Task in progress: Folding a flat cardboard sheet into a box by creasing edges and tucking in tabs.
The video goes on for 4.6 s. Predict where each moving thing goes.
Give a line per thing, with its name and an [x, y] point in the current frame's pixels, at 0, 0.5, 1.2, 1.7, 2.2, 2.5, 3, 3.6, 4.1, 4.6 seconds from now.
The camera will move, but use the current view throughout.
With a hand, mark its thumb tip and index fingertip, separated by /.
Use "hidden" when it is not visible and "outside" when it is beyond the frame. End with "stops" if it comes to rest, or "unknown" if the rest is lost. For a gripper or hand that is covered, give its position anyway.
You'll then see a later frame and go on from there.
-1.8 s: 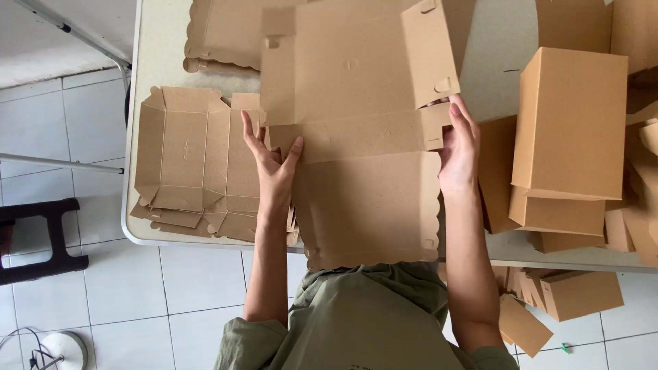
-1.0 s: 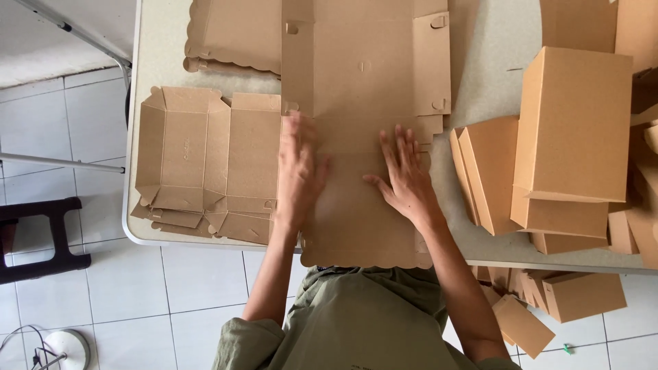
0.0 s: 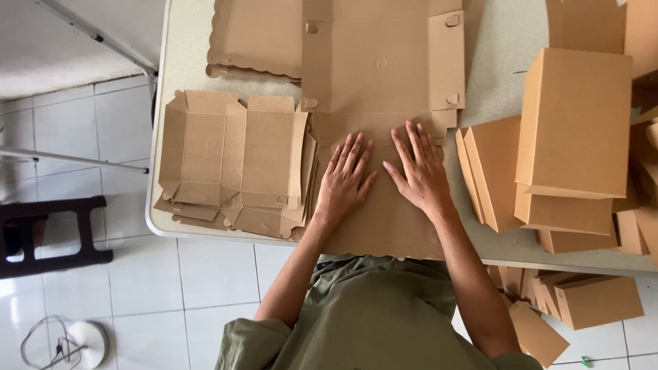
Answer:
large brown cardboard box blank with scalloped lid: [378, 121] [390, 110] [390, 105] [389, 105] [385, 104] [389, 103] [392, 104] [393, 104] [393, 107] [387, 109]
left hand: [378, 173]/[373, 142] [384, 164]/[381, 132] [385, 158]/[381, 125] [360, 176]/[327, 142] [348, 191]/[330, 158] [344, 185]/[350, 160] [350, 167]/[350, 140] [375, 172]/[352, 139] [368, 169]/[351, 141] [335, 166]/[342, 160]
right hand: [384, 164]/[393, 131] [391, 154]/[402, 120] [392, 148]/[403, 115] [416, 196]/[442, 163] [418, 198]/[462, 160] [445, 184]/[450, 154] [419, 178]/[421, 147] [390, 184]/[420, 147] [394, 181]/[419, 147] [429, 177]/[463, 134]

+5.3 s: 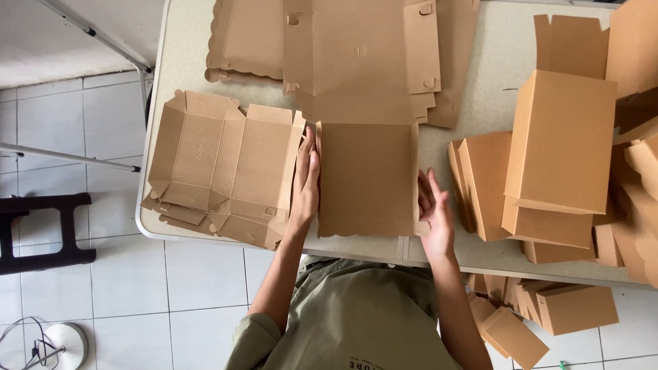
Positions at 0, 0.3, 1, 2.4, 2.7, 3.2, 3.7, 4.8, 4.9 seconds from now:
large brown cardboard box blank with scalloped lid: [365, 106] [366, 107] [384, 103] [384, 108] [382, 108] [381, 111] [376, 126] [387, 154] [390, 154]
left hand: [316, 156]/[312, 131] [303, 179]/[319, 153] [383, 199]/[362, 161] [313, 190]/[316, 164] [337, 227]/[334, 196] [335, 223]/[340, 197] [360, 182]/[332, 152] [335, 160]/[332, 174] [333, 159]/[330, 173]
right hand: [449, 195]/[432, 171] [453, 206]/[435, 168] [370, 215]/[388, 176] [436, 211]/[443, 180] [413, 230]/[417, 200] [405, 231]/[406, 204] [402, 191]/[437, 163] [444, 163]/[435, 146] [444, 163]/[436, 146]

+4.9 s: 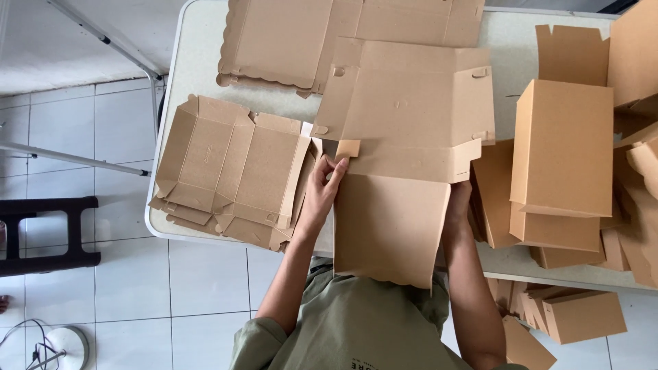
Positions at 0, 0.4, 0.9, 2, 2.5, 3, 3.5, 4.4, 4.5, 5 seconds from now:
large brown cardboard box blank with scalloped lid: [397, 156] [387, 157] [385, 152] [377, 140] [312, 103] [332, 118] [331, 145] [363, 136] [364, 139] [373, 132]
left hand: [342, 161]/[338, 174] [342, 165]/[339, 152] [330, 152]/[338, 167] [318, 150]/[321, 139] [301, 139]/[282, 132] [350, 196]/[358, 173] [270, 141]/[222, 105] [290, 165]/[293, 158] [308, 164]/[307, 147] [378, 192]/[360, 159]
right hand: [450, 165]/[442, 148] [439, 158]/[435, 148] [443, 159]/[434, 152] [429, 154]/[430, 140] [355, 222]/[382, 167] [381, 163]/[374, 151] [359, 176]/[355, 184] [453, 173]/[442, 145] [438, 185]/[425, 159] [378, 191]/[390, 159]

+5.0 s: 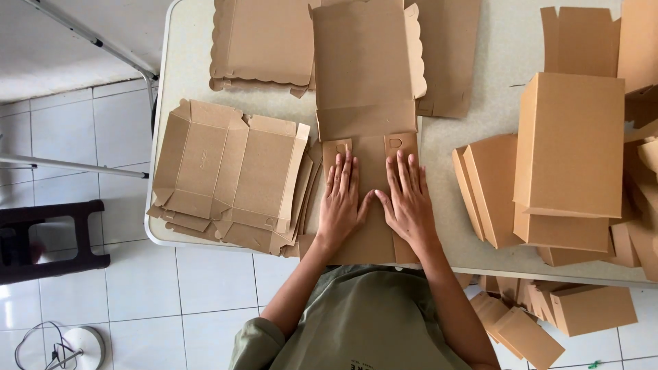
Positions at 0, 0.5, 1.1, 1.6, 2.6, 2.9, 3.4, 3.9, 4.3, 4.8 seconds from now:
large brown cardboard box blank with scalloped lid: [368, 132] [367, 131] [367, 130] [367, 128] [367, 128] [369, 129] [371, 131] [378, 126] stops
left hand: [376, 193]/[357, 160] [371, 189]/[355, 157] [368, 176]/[351, 147] [367, 172]/[349, 146] [371, 172]/[349, 142] [332, 184]/[330, 170] [340, 242]/[320, 236] [309, 216]/[330, 193] [380, 208]/[363, 170] [388, 204]/[367, 169]
right hand: [375, 192]/[388, 158] [383, 174]/[388, 160] [373, 173]/[385, 141] [371, 172]/[388, 139] [371, 172]/[388, 139] [372, 172]/[390, 140] [376, 172]/[392, 140] [383, 163]/[400, 132] [384, 163]/[401, 132] [459, 172]/[426, 151]

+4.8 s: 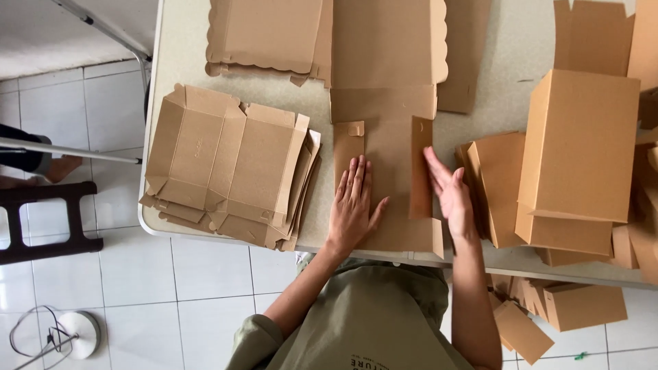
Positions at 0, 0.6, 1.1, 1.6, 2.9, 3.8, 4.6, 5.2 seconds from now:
large brown cardboard box blank with scalloped lid: [383, 115] [382, 113] [383, 113] [384, 115] [352, 143] [345, 122] [343, 116] [342, 116]
left hand: [389, 200]/[369, 163] [381, 193]/[370, 162] [384, 195]/[371, 162] [381, 201]/[369, 168] [262, 169]/[249, 133] [323, 145]/[308, 113] [328, 217]/[322, 200] [314, 190]/[316, 164]
right hand: [464, 170]/[431, 147] [369, 209]/[391, 171] [370, 211]/[395, 170] [378, 215]/[396, 174] [443, 191]/[462, 160] [383, 254]/[388, 203] [383, 190]/[393, 185] [377, 186]/[373, 158]

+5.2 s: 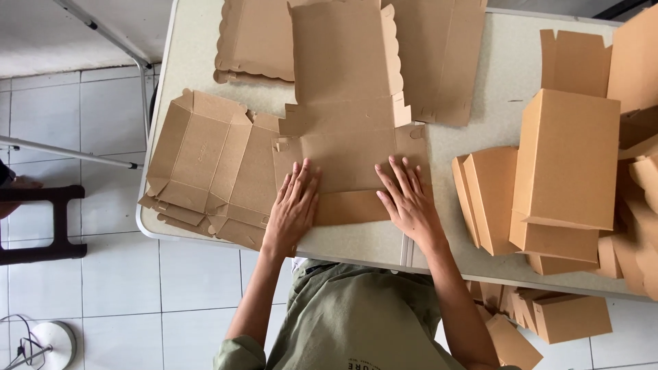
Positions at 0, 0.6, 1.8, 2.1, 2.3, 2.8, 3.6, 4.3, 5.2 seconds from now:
large brown cardboard box blank with scalloped lid: [347, 125] [349, 129] [338, 192] [345, 183] [343, 178] [350, 189] [357, 153] [358, 144] [424, 159]
left hand: [317, 195]/[321, 170] [334, 228]/[320, 218] [289, 266]/[295, 275] [224, 214]/[208, 215] [250, 203]/[181, 147] [286, 219]/[290, 205] [312, 215]/[286, 215] [326, 186]/[296, 171] [366, 229]/[387, 220]
right hand: [379, 194]/[375, 167] [380, 209]/[383, 180] [404, 221]/[391, 207] [407, 225]/[397, 210] [406, 225]/[405, 208] [410, 220]/[404, 212] [407, 198]/[433, 170] [361, 219]/[373, 185] [445, 195]/[400, 160]

